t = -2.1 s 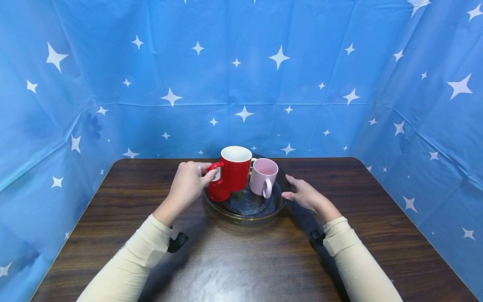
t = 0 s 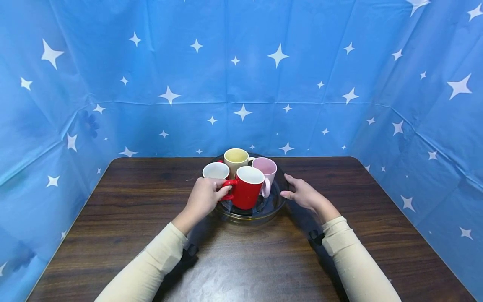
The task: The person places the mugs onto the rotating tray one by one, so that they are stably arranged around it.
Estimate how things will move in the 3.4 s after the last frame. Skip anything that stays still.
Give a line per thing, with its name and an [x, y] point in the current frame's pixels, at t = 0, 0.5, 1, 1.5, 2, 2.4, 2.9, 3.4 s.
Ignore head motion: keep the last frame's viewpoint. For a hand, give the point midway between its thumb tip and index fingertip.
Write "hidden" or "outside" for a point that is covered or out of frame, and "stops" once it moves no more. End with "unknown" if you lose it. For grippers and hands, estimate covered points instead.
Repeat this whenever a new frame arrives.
left hand: [228, 186] [229, 188] [225, 188] [227, 189] [226, 190] [226, 191] [208, 177] [213, 179]
right hand: [275, 181] [275, 181] [275, 181] [274, 181] [275, 181] [275, 181] [269, 181] [263, 181]

